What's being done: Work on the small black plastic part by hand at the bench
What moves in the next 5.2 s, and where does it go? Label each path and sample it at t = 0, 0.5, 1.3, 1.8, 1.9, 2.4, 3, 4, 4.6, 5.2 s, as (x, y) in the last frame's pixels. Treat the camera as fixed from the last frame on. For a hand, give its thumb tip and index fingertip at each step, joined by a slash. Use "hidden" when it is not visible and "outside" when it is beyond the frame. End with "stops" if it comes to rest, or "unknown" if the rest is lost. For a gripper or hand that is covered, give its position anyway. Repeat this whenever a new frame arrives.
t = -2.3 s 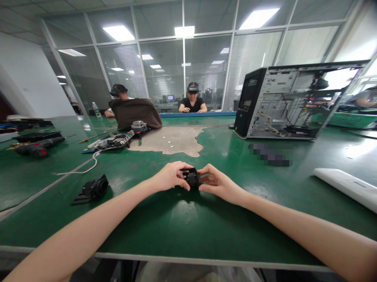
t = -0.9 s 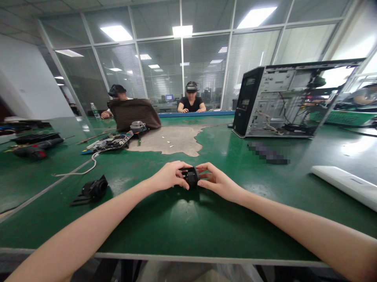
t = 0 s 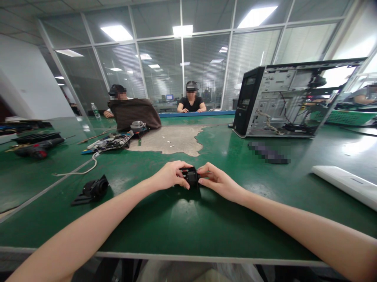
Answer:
right hand: (199, 180)/(201, 176) (199, 181)/(201, 176) (199, 186)/(199, 175) stops

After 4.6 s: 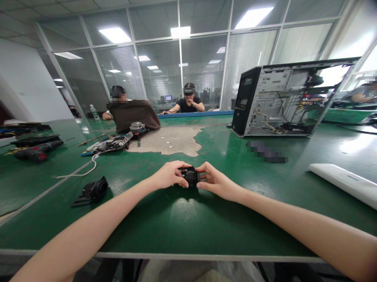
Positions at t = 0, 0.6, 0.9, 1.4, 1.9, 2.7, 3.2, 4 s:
left hand: (187, 188)/(191, 168) (187, 187)/(192, 168) (187, 187)/(192, 168) (187, 187)/(192, 168) (187, 187)/(192, 168) (187, 185)/(192, 168) (189, 174)/(190, 175) (192, 173)/(192, 167)

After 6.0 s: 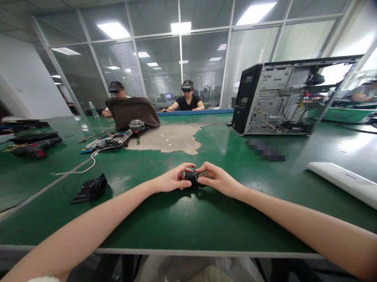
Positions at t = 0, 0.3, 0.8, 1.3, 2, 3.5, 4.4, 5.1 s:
left hand: (193, 184)/(198, 166) (197, 193)/(198, 167) (198, 192)/(196, 166) (198, 190)/(196, 166) stops

